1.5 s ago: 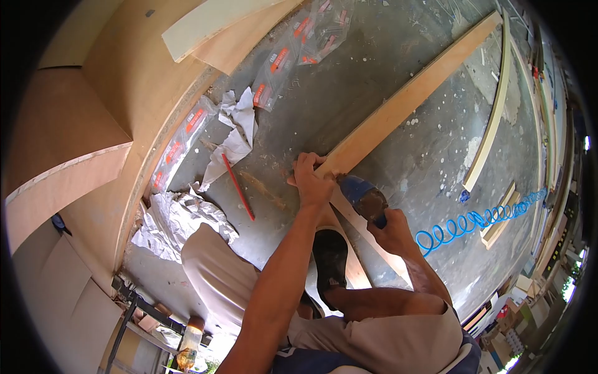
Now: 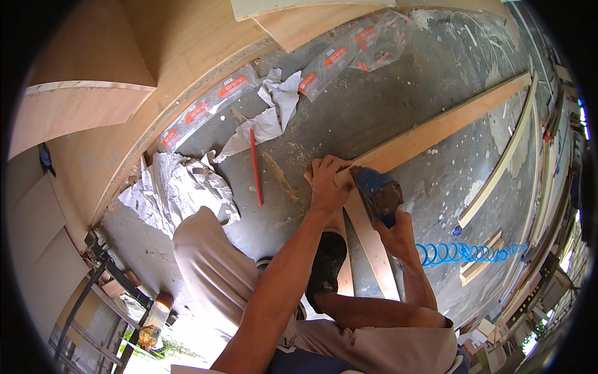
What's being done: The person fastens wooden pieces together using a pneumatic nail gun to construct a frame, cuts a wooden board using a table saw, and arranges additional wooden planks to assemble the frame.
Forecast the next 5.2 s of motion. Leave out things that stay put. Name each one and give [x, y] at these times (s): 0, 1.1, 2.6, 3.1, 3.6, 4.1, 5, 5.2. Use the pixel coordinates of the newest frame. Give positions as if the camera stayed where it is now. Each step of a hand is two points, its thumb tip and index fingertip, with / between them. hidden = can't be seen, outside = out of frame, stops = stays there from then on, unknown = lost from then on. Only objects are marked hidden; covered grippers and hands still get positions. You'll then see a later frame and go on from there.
blue pneumatic nail gun: [379, 194] [382, 200] [384, 204] [381, 203] [383, 206] [382, 206] [381, 207] [393, 220]
right hand: [376, 219]/[382, 218] [379, 225]/[384, 224] [380, 228]/[385, 228] [378, 227]/[384, 226] [379, 230]/[385, 230] [379, 230]/[385, 231] [379, 231]/[384, 229] [387, 242]/[391, 234]

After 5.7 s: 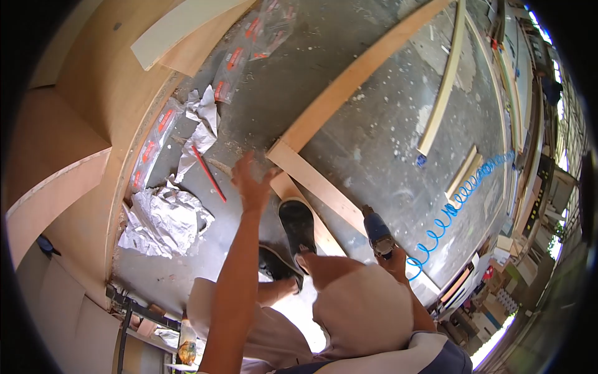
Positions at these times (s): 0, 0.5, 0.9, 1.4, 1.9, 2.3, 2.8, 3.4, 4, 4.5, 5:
blue pneumatic nail gun: [378, 234] [449, 347] [478, 340] [519, 273] [528, 232] [545, 192] [528, 128] [491, 95] [488, 100] [492, 105] [492, 105]
blue coiled air hose: [450, 211] [516, 286] [527, 282] [533, 251] [532, 230] [541, 211] [535, 160] [507, 117] [505, 132] [503, 127] [503, 127]
long pale wooden strip: [449, 75] [449, 75] [449, 75] [449, 75] [449, 75] [449, 75] [449, 75] [422, 29] [475, 102] [449, 132] [419, 133]
left hand: [270, 173]/[253, 156] [205, 333]/[192, 325] outside [509, 278]/[503, 270] [520, 209]/[515, 203] [562, 118]/[558, 108] [525, 82]/[519, 77] [453, 40]/[447, 25] [502, 88]/[497, 74] [475, 132]/[472, 117] [445, 144]/[441, 130]
right hand: [378, 253]/[381, 241] [438, 360]/[448, 352] [470, 352]/[475, 344] [515, 287]/[514, 282] [527, 246]/[524, 243] [545, 203]/[542, 204] [530, 137]/[529, 137] [493, 104]/[494, 99] [495, 111]/[493, 109] [503, 134]/[502, 132] [487, 139]/[485, 139]

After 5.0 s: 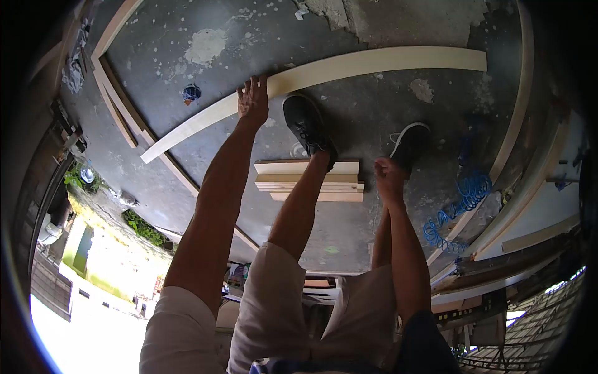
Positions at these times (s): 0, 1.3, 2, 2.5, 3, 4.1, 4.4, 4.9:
long pale wooden strip: [294, 79] hidden [296, 98] stops
short reddish wooden plank: [114, 110] [114, 110] [110, 109] [77, 151] hidden hidden hidden hidden

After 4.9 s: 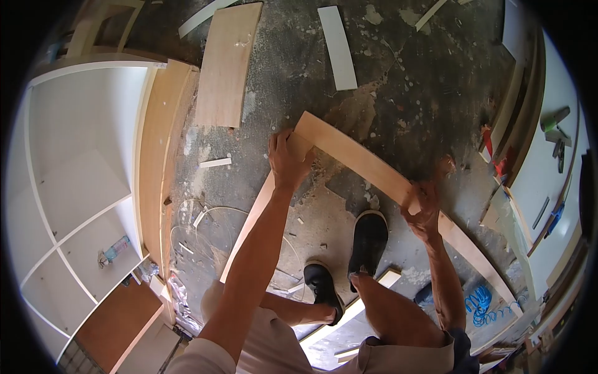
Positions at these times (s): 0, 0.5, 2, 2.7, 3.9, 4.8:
short reddish wooden plank: [363, 162] [362, 165] [352, 157] [345, 155] [344, 158] [347, 162]
left hand: [308, 151]/[291, 130] [311, 142]/[291, 133] [301, 137]/[293, 136] [303, 137]/[292, 137] stops
right hand: [406, 205]/[414, 184] [408, 206]/[412, 183] [338, 163]/[343, 132] [341, 160]/[341, 132] [341, 158]/[340, 133] [329, 153]/[324, 121]

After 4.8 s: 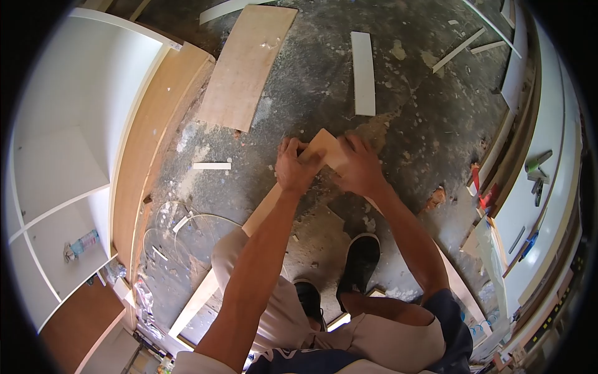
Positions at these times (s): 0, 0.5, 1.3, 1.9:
blue coiled air hose: [480, 329] [480, 329] [480, 329] [467, 322]
short reddish wooden plank: [366, 185] [368, 193] [377, 190] [381, 203]
left hand: [321, 153]/[306, 151] [314, 153]/[306, 148] [318, 152]/[329, 131] [312, 150]/[325, 129]
right hand: [340, 173]/[343, 142] [335, 170]/[338, 139] [335, 170]/[341, 141] [425, 323]/[429, 318]

